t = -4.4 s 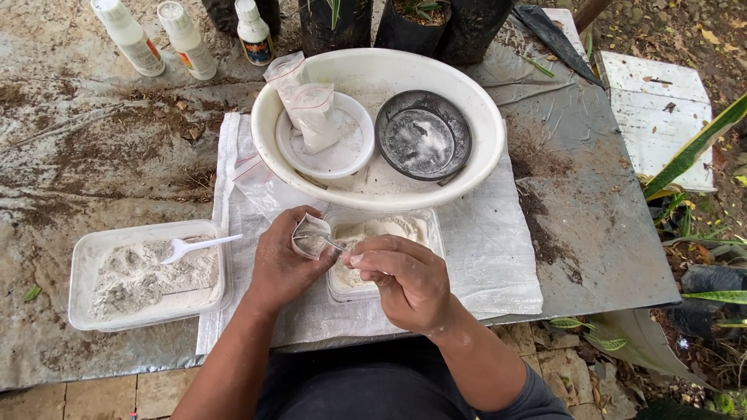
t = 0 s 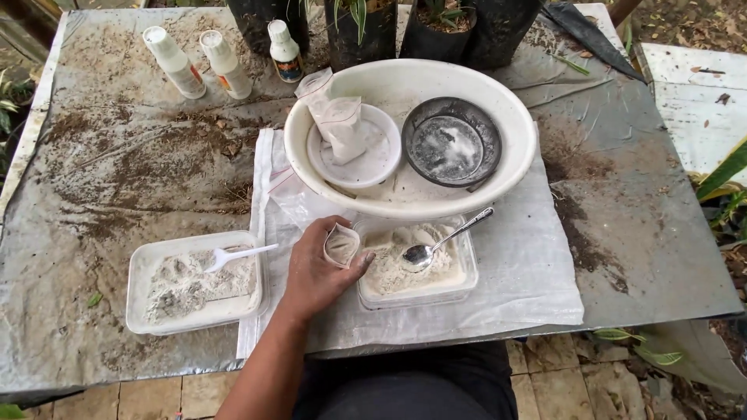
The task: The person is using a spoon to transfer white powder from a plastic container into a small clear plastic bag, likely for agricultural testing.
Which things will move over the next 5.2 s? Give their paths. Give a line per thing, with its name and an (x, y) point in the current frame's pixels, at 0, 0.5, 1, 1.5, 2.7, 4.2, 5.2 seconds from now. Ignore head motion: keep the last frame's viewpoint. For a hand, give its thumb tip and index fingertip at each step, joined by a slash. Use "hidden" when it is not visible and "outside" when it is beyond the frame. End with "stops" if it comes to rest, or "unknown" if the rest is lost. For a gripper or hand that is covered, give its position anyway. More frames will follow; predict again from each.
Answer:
metal spoon: (445, 239) (445, 239) (445, 239) (445, 239) (440, 249) (435, 242) (398, 244)
left hand: (371, 254)/(346, 224) (372, 256)/(348, 225) (368, 255)/(349, 228) (371, 255)/(348, 223) (351, 238)/(329, 226) (372, 257)/(354, 232) (374, 264)/(354, 233)

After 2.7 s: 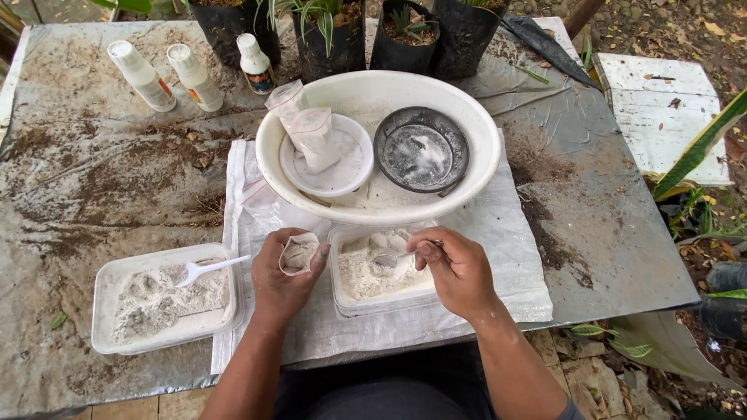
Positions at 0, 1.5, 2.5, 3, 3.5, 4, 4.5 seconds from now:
metal spoon: (409, 253) (403, 247) (365, 250) (344, 255) (396, 251) (412, 248) (406, 246)
small open clear zip bag of powder: (299, 254) (319, 261) stops
left hand: (323, 247)/(300, 236) (343, 265)/(325, 241) (346, 272)/(326, 242) (342, 268)/(322, 243) (346, 272)/(328, 240) stops
right hand: (425, 242)/(409, 243) (425, 241)/(414, 240) (382, 245)/(382, 237) (373, 266)/(362, 264) (421, 248)/(414, 246) (436, 249)/(428, 246) (419, 264)/(405, 258)

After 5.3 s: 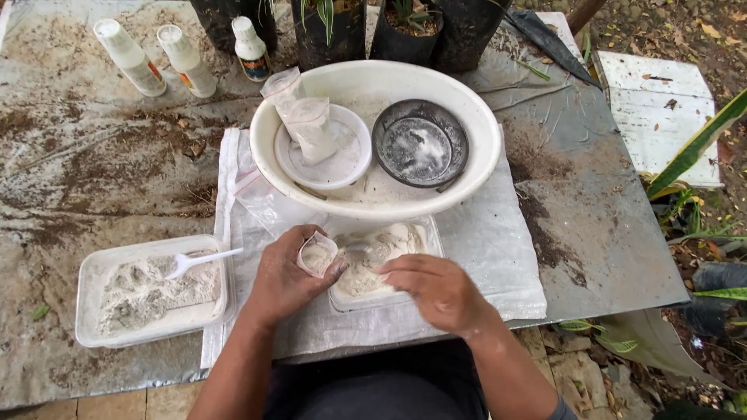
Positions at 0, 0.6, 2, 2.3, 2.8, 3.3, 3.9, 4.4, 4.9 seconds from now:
metal spoon: (376, 267) (419, 256) (402, 259) (403, 253) (408, 253) (404, 251) (397, 246) (416, 242) (360, 250)
right hand: (396, 281)/(386, 284) (436, 268)/(420, 268) (417, 265)/(411, 256) (424, 252)/(413, 249) (437, 251)/(423, 245) (431, 249)/(417, 244) (422, 244)/(411, 238) (453, 232)/(440, 224) (383, 248)/(373, 241)

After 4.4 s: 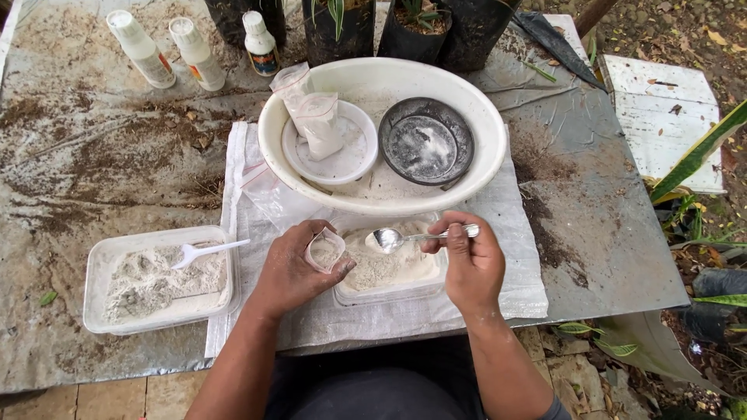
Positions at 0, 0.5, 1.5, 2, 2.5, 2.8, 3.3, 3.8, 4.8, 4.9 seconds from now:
metal spoon: (423, 237) (369, 242) (404, 247) (394, 241) (409, 239) (404, 245) (356, 253) (348, 261) (341, 263) (342, 264)
right hand: (460, 228)/(447, 219) (391, 241)/(382, 234) (441, 260)/(424, 252) (414, 241)/(404, 238) (439, 231)/(425, 232) (443, 244)/(431, 236) (385, 277)/(368, 275) (376, 288)/(355, 293) (369, 297)/(350, 303) (374, 294)/(351, 301)

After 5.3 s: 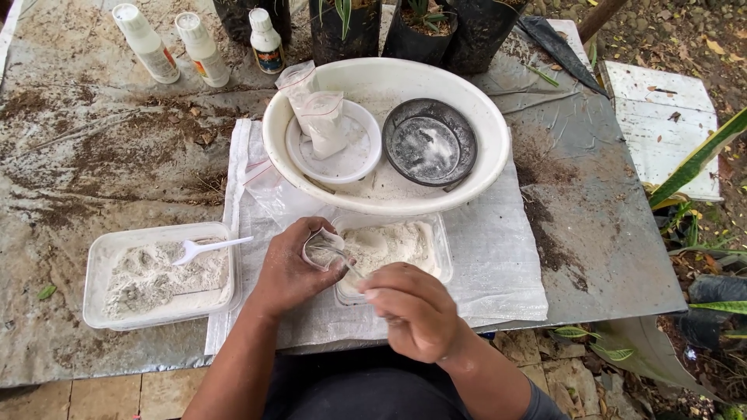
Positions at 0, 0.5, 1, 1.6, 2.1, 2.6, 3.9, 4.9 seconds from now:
metal spoon: (353, 268) (395, 256) (391, 244) (402, 242) (395, 256) (421, 242) (343, 260) (429, 250)
right hand: (382, 298)/(370, 295) (421, 256)/(407, 253) (416, 246)/(401, 243) (429, 247)/(414, 244) (420, 257)/(407, 253) (448, 243)/(434, 239) (360, 287)/(341, 278) (457, 254)/(446, 248)

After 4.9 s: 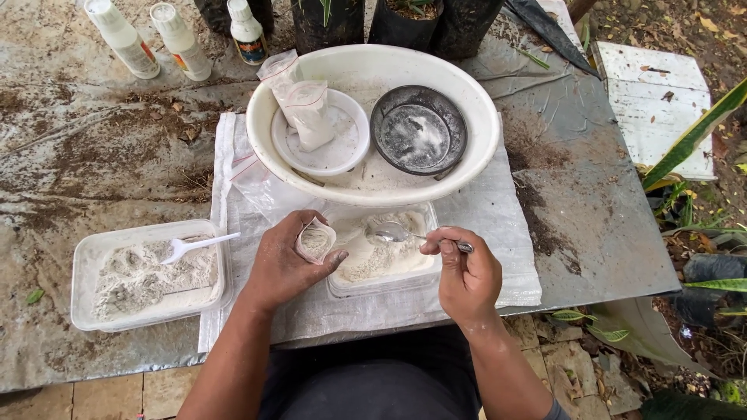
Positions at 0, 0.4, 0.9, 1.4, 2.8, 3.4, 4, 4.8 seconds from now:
metal spoon: (421, 238) (432, 235) (337, 246) (418, 234) (349, 240) (400, 228) (355, 233) (410, 234)
right hand: (450, 241)/(438, 236) (466, 230)/(459, 222) (356, 249)/(350, 237) (449, 240)/(443, 233) (386, 260)/(377, 252) (423, 221)/(414, 218) (395, 259)/(389, 251) (433, 230)/(423, 228)

